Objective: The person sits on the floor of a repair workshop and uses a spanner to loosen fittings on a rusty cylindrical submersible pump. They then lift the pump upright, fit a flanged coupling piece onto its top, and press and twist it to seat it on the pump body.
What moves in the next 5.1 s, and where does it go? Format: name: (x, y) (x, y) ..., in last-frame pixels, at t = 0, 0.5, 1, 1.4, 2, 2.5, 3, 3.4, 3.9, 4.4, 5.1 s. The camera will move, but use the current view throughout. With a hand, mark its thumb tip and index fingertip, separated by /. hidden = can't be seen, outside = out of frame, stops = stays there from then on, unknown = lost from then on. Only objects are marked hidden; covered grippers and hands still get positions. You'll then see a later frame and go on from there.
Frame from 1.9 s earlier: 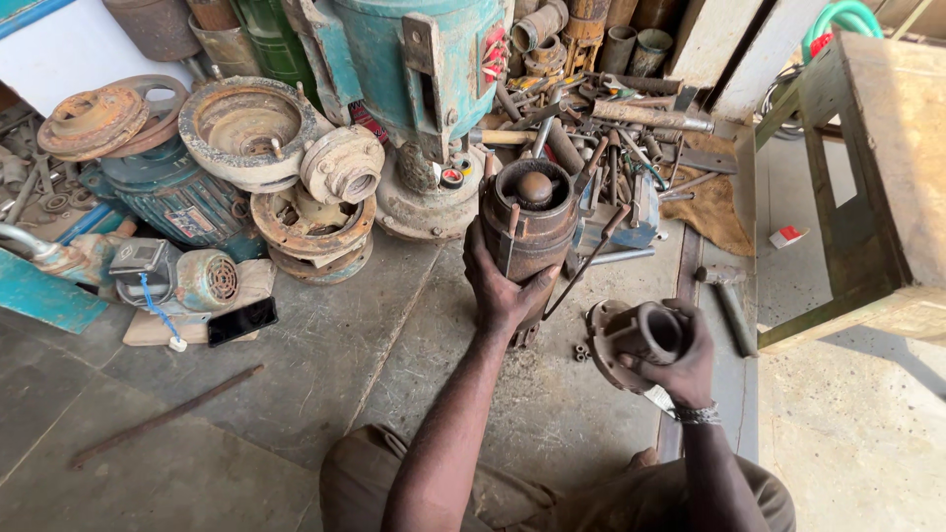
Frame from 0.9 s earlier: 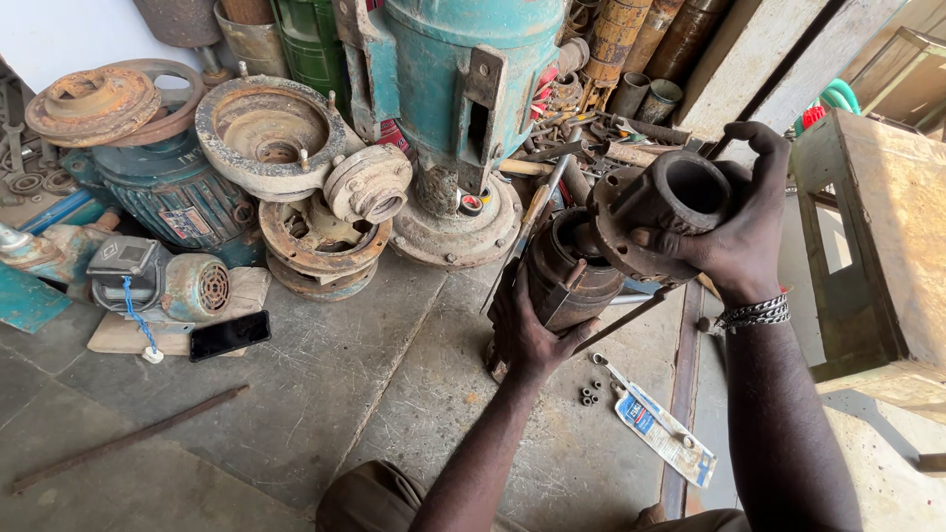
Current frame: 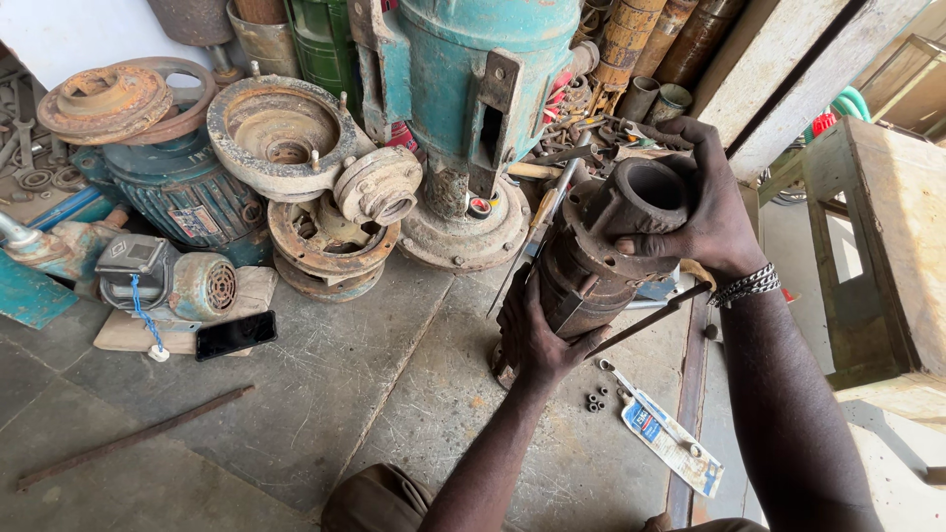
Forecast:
rusty cylindrical pump body with tie rods: (569, 296) (565, 304) (568, 298) (564, 304) (578, 322) (575, 322) (569, 326) (570, 323) (572, 324) (568, 325) (580, 321)
flanged metal coupling: (631, 214) (614, 228) (609, 224) (592, 220) (588, 222) (590, 223) (587, 224) (589, 221) (588, 224) (588, 221) (608, 209)
left hand: (607, 335)/(534, 270) (609, 335)/(537, 269) (603, 337)/(521, 267) (604, 326)/(509, 240) (615, 227)/(582, 160) (621, 232)/(597, 174) (612, 228)/(602, 174) (617, 229)/(601, 165) (619, 230)/(599, 162) (616, 231)/(598, 169) (635, 216)/(625, 153)
right hand: (621, 247)/(662, 124) (612, 270)/(626, 159) (730, 257)/(762, 206) (629, 380)/(643, 346) (587, 455)/(583, 399) (593, 413)/(603, 350) (618, 285)/(620, 260) (615, 276)/(619, 263) (619, 281)/(627, 275) (614, 290)/(623, 283) (619, 287)/(630, 284)

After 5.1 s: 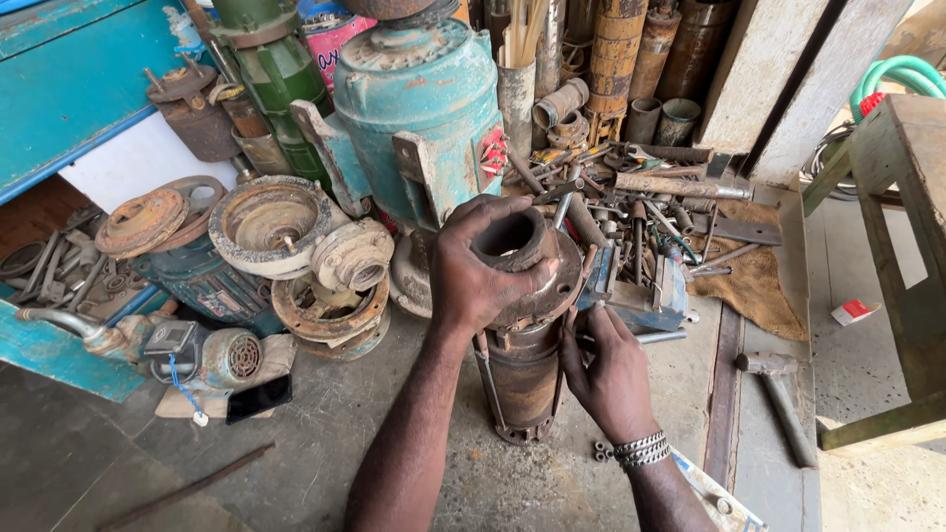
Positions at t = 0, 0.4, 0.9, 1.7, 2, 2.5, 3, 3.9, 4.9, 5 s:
left hand: (548, 265)/(525, 207) (551, 273)/(523, 208) (551, 272)/(520, 213) (551, 274)/(520, 217) (551, 272)/(523, 218) (550, 274)/(531, 227) (543, 276)/(523, 228) (538, 279)/(525, 235) (539, 273)/(516, 220) (538, 274)/(512, 213)
right hand: (565, 333)/(579, 329) (559, 328)/(577, 324) (561, 333)/(573, 311) (565, 323)/(571, 263) (563, 322)/(570, 261) (565, 323)/(570, 264) (561, 289)/(552, 274) (537, 272)/(529, 260) (554, 333)/(554, 330) (552, 330)/(554, 324)

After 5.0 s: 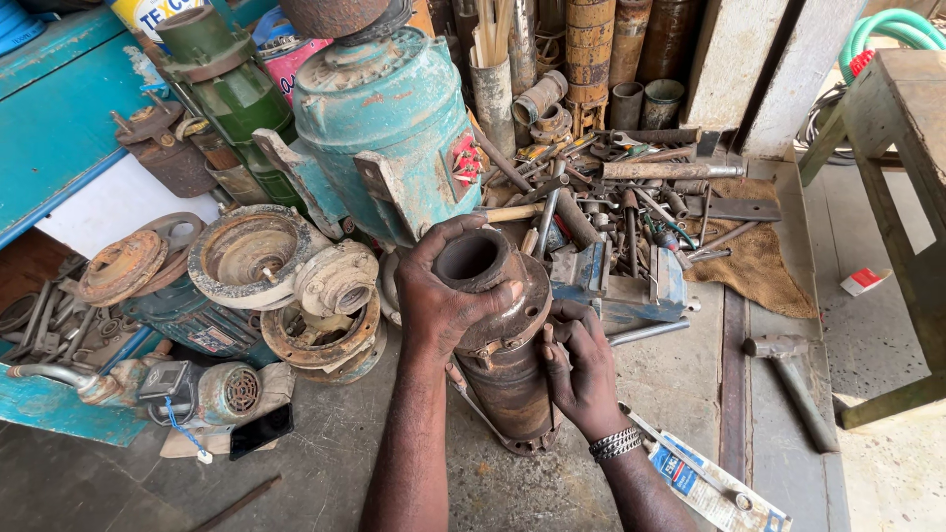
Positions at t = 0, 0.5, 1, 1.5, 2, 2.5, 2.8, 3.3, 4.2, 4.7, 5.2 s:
rusty cylindrical pump body with tie rods: (508, 384) (511, 386) (509, 387) (517, 387) (506, 386) (495, 386) (519, 390) (538, 386) (538, 387) (546, 370) (553, 370)
flanged metal coupling: (486, 282) (490, 276) (495, 270) (504, 274) (509, 274) (518, 289) (521, 291) (531, 285) stops
left hand: (517, 285)/(485, 224) (522, 277)/(485, 214) (528, 276)/(488, 207) (539, 280)/(491, 210) (550, 276)/(490, 204) (469, 375)/(409, 249) (518, 397)/(473, 277) (547, 386)/(492, 276) (551, 385)/(478, 280) (574, 385)/(471, 291) (575, 404)/(478, 288)
right hand: (541, 339)/(544, 332) (553, 338)/(562, 308) (557, 345)/(562, 317) (563, 338)/(581, 316) (508, 323)/(514, 232) (512, 312)/(544, 261) (522, 317)/(551, 265) (537, 315)/(572, 268) (540, 311)/(568, 254) stops

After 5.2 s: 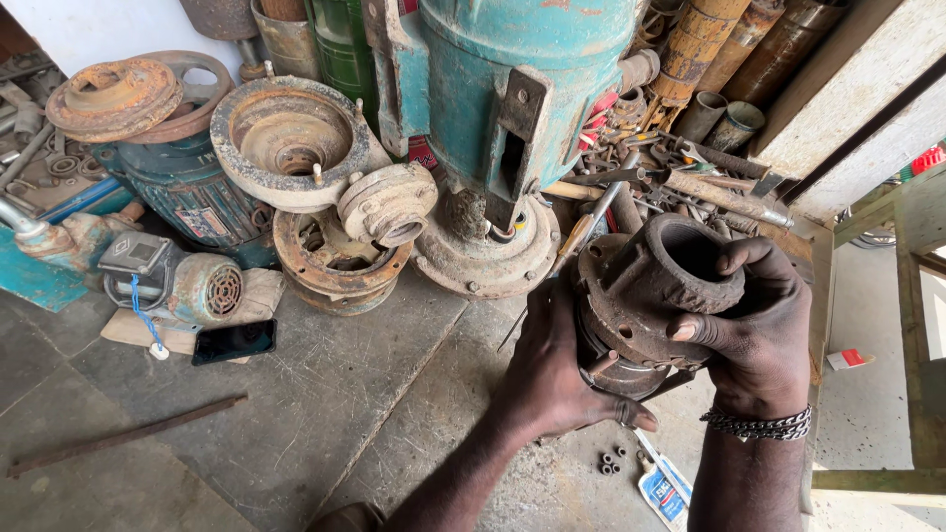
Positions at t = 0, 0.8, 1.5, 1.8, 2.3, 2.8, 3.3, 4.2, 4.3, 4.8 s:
rusty cylindrical pump body with tie rods: (609, 377) (592, 383) (594, 384) (596, 386) (595, 388) (595, 389) (589, 390) stops
flanged metal coupling: (665, 287) (663, 283) (663, 284) (665, 289) (661, 284) (662, 288) (663, 288) (642, 291) (645, 293) (648, 296)
left hand: (648, 427)/(569, 268) (614, 408)/(563, 249) (614, 410)/(573, 254) (639, 396)/(581, 251) (643, 385)/(575, 252) (644, 383)/(576, 249) (641, 393)/(585, 253) (644, 399)/(603, 261) (650, 396)/(606, 265) (652, 385)/(586, 256)
right hand: (680, 327)/(719, 273) (682, 324)/(721, 270) (686, 323)/(719, 269) (687, 328)/(722, 272) (674, 326)/(717, 271) (672, 331)/(721, 281) (675, 328)/(721, 276) (638, 322)/(697, 281) (639, 326)/(700, 286) (637, 328)/(700, 292)

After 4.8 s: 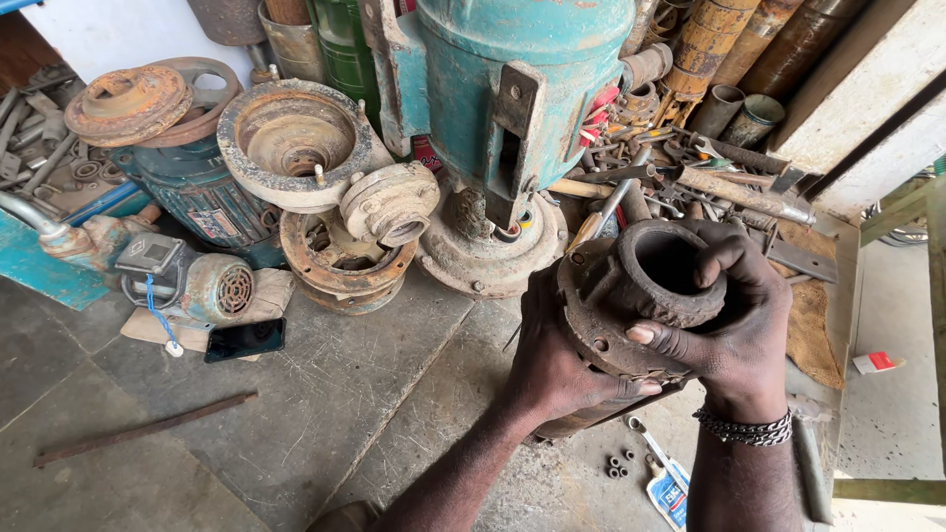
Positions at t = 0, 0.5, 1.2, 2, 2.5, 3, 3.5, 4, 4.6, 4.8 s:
rusty cylindrical pump body with tie rods: (591, 396) (559, 379) (561, 383) (590, 400) (581, 397) (579, 394) (563, 390) (553, 384) (569, 390) (578, 393)
flanged metal coupling: (647, 296) (624, 289) (619, 289) (606, 280) stops
left hand: (655, 387)/(587, 255) (596, 380)/(589, 235) (592, 406)/(561, 222) (621, 361)/(570, 201) (630, 310)/(606, 211) (635, 309)/(612, 215) stops
right hand: (636, 328)/(702, 292) (588, 308)/(673, 296) (569, 303)/(657, 290) (599, 380)/(660, 367) (599, 389)/(626, 355) (598, 389)/(624, 357) (603, 384)/(627, 357) (603, 368)/(625, 347) (606, 376)/(667, 313) (614, 355)/(676, 280)

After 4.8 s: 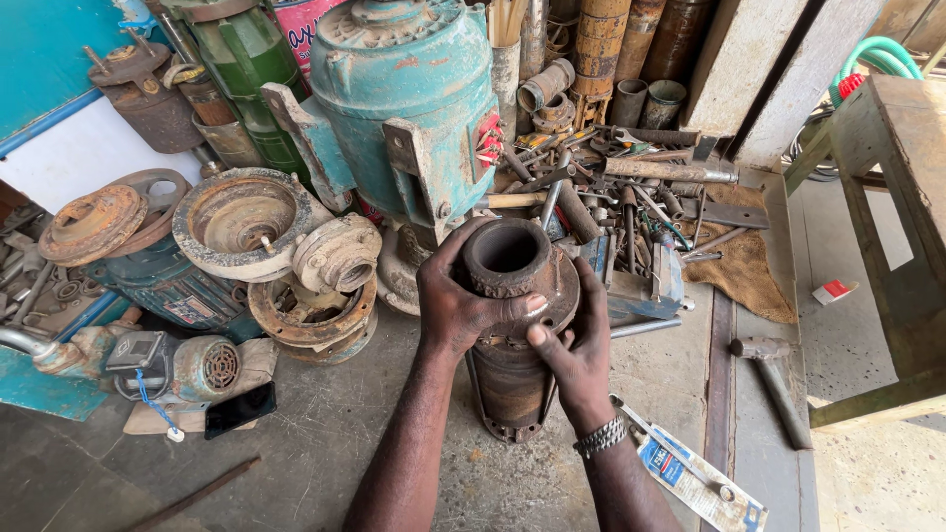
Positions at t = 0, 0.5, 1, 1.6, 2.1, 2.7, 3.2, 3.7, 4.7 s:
left hand: (539, 297)/(502, 223) (539, 298)/(497, 222) (528, 297)/(507, 228) (527, 297)/(510, 236) (528, 300)/(504, 238) (523, 296)/(502, 241) (519, 288)/(500, 236) stops
right hand: (531, 338)/(583, 262) (535, 330)/(579, 256) (536, 323)/(571, 279) (537, 322)/(571, 274) (543, 328)/(574, 274) (559, 334)/(579, 324) (551, 335)/(562, 339) (565, 321)/(578, 315) (521, 337)/(577, 284)

